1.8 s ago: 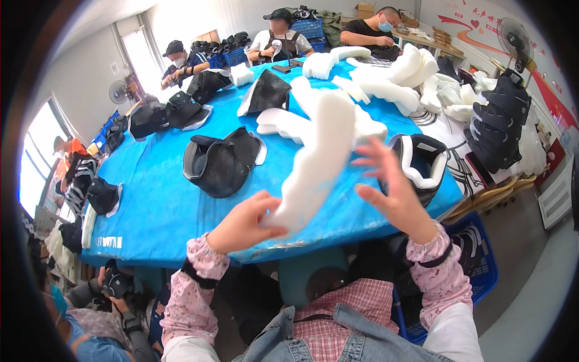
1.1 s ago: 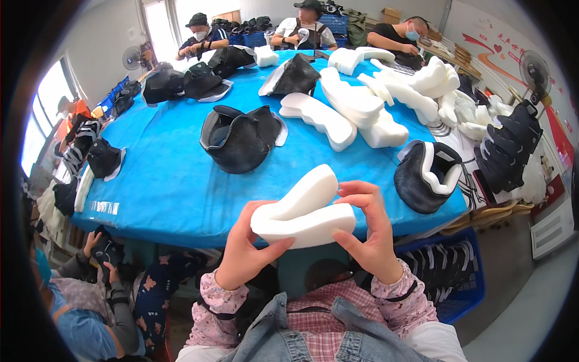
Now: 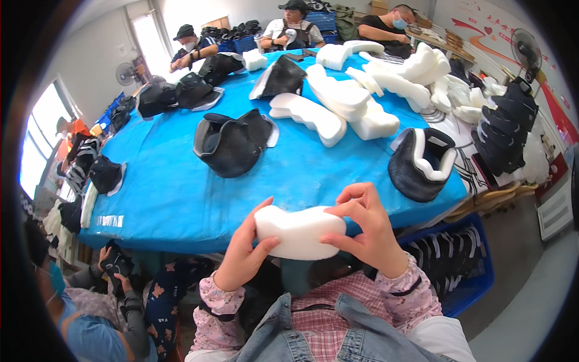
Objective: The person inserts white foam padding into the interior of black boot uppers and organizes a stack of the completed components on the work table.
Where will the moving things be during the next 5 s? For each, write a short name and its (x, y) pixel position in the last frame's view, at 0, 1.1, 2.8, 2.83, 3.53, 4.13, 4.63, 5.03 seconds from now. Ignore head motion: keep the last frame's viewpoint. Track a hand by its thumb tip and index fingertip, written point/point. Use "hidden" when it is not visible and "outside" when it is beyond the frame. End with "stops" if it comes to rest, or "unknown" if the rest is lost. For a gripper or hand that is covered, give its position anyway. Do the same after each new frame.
white foam padding strip: (299, 232) (239, 157) (286, 183) (286, 183) (285, 188) (281, 176) (272, 178) (282, 177)
black boot upper: (233, 143) (298, 209) (292, 198) (293, 198) (293, 198) (296, 198) (300, 201) (306, 200)
left hand: (283, 242)/(273, 207) (284, 225)/(250, 172) (292, 225)/(255, 189) (292, 225)/(256, 190) (289, 227)/(262, 189) (265, 177)/(268, 165) (269, 163)/(264, 162) (279, 182)/(264, 174)
right hand: (325, 240)/(332, 207) (245, 151)/(246, 142) (290, 177)/(288, 172) (290, 177)/(289, 172) (286, 181)/(283, 180) (294, 183)/(289, 159) (294, 178)/(301, 175) (299, 167)/(303, 157)

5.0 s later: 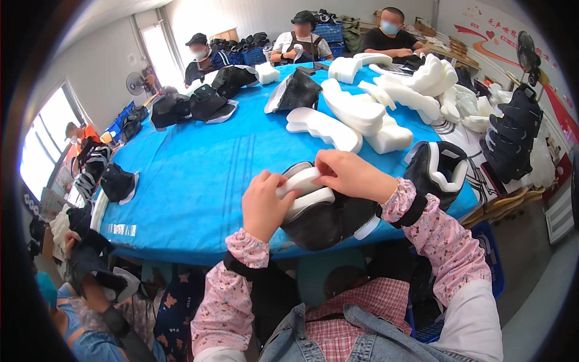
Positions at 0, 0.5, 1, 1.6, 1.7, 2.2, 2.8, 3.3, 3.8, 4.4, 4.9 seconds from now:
white foam padding strip: (302, 190) (299, 192) (292, 193) (293, 194) (291, 187) (288, 172) (286, 173) (286, 176) (285, 178) (264, 189) (266, 209)
black boot upper: (326, 213) (323, 215) (316, 215) (317, 215) (315, 209) (312, 201) (311, 204) (311, 206) (309, 206) (295, 181) (276, 192)
left hand: (299, 195)/(284, 187) (286, 191)/(276, 187) (277, 189)/(268, 187) (282, 183)/(273, 179) (283, 172)/(273, 168) (277, 194)/(287, 182) (272, 196)/(271, 190) (274, 200)/(273, 196) (268, 200)/(273, 195) (291, 222)/(273, 207) (254, 221)/(264, 197)
right hand: (319, 180)/(323, 170) (306, 180)/(311, 172) (299, 174)/(299, 166) (299, 173)/(302, 169) (301, 162)/(305, 159) (300, 167)/(299, 150) (312, 180)/(311, 175) (318, 189)/(314, 187) (316, 197)/(313, 190) (309, 192)/(308, 183) (301, 216)/(280, 198)

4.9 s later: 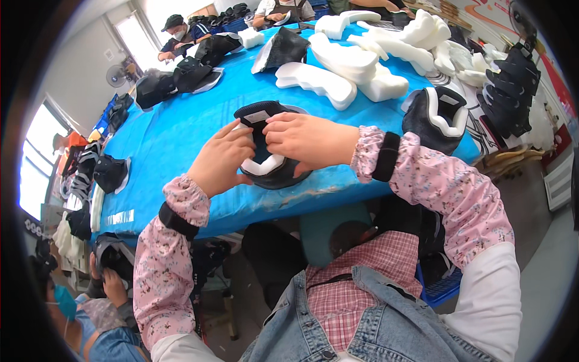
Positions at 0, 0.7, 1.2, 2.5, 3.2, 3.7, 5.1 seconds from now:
white foam padding strip: (261, 166) (266, 159) (263, 160) (356, 237) (351, 259) hidden hidden
black boot upper: (270, 147) (269, 147) (268, 147) (327, 177) (327, 208) (325, 215) (303, 247)
left hand: (250, 180)/(257, 154) (244, 176)/(250, 147) (254, 176)/(253, 152) (294, 198)/(280, 167) (338, 255)/(353, 241) (310, 293)/(285, 258) (312, 294)/(302, 277)
right hand: (298, 169)/(274, 152) (296, 172)/(287, 156) (286, 183)/(284, 153) (334, 248)/(345, 217) (336, 273)/(339, 257) (339, 224)/(335, 209) (393, 218)/(405, 214)

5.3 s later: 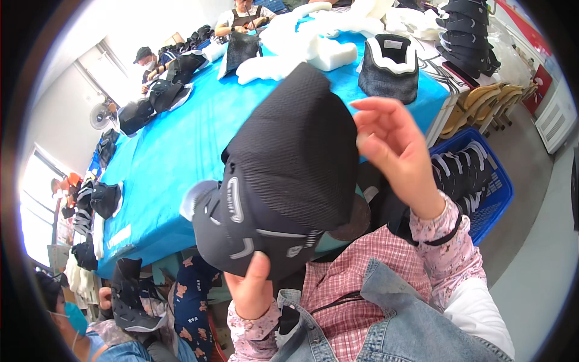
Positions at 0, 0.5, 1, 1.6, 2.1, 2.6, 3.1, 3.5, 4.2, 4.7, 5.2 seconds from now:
white foam padding strip: hidden hidden (239, 283) (224, 267) hidden hidden hidden hidden hidden hidden hidden
black boot upper: (276, 181) (249, 193) (292, 234) (277, 202) (274, 220) (284, 228) (321, 215) (328, 206) (324, 207) (322, 211) (333, 211)
left hand: (255, 259)/(237, 222) (201, 264)/(199, 234) (212, 275)/(219, 247) (219, 258)/(238, 240) (226, 285)/(225, 250) (191, 301)/(215, 250) (282, 248)/(304, 221) (313, 219)/(328, 202) (322, 225)/(335, 215) (330, 232)/(342, 224) (319, 218)/(336, 207)
right hand: (355, 150)/(358, 113) (359, 187)/(374, 152) (384, 125)/(362, 116) (306, 209)/(293, 210) (406, 132)/(369, 141) (326, 232)/(300, 219) (370, 192)/(354, 183) (349, 166)/(348, 170) (351, 163)/(351, 169) (354, 169)/(353, 173) (347, 175)/(355, 185)

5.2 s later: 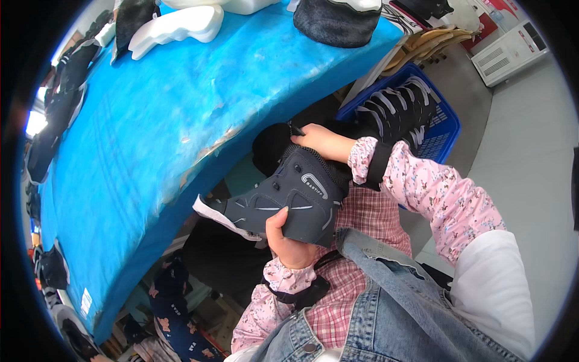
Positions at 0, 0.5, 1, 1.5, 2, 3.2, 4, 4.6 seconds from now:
black boot upper: (288, 190) (292, 187) (290, 192) (288, 188) (299, 183) (286, 183) (286, 185) (290, 180)
left hand: (281, 213)/(295, 190) (281, 209)/(295, 187) (286, 212)/(301, 192) (255, 213)/(287, 182) (266, 213)/(273, 186) (283, 193)/(296, 175) (280, 201)/(297, 183) (278, 191)/(301, 178)
right hand: (290, 139)/(299, 146) (293, 143)/(297, 142) (290, 131)/(292, 130) (313, 129)/(308, 137) (362, 139)/(360, 145) (273, 114)/(282, 117) (289, 133)/(287, 131) (294, 133)/(292, 129)

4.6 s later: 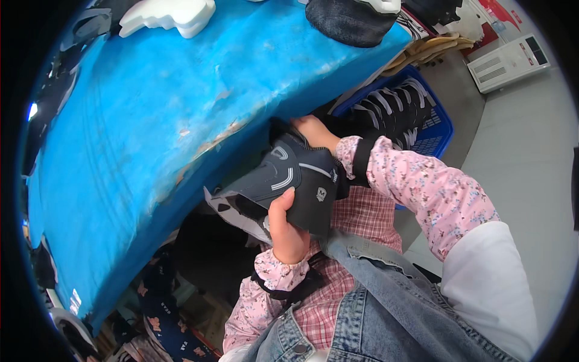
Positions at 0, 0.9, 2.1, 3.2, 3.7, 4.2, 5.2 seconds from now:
black boot upper: (288, 176) (286, 178) (273, 180) (282, 181) (278, 177) (287, 175) (290, 191)
left hand: (279, 189)/(303, 176) (269, 187)/(286, 167) (278, 192)/(292, 171) (284, 190)/(304, 170) (271, 188)/(291, 165) (312, 218)/(300, 189) (276, 195)/(297, 171)
right hand: (291, 127)/(288, 122) (287, 116)/(287, 122) (274, 128)/(278, 131) (287, 125)/(288, 121) (289, 120)/(291, 118) (330, 126)/(313, 121) (272, 112)/(279, 122)

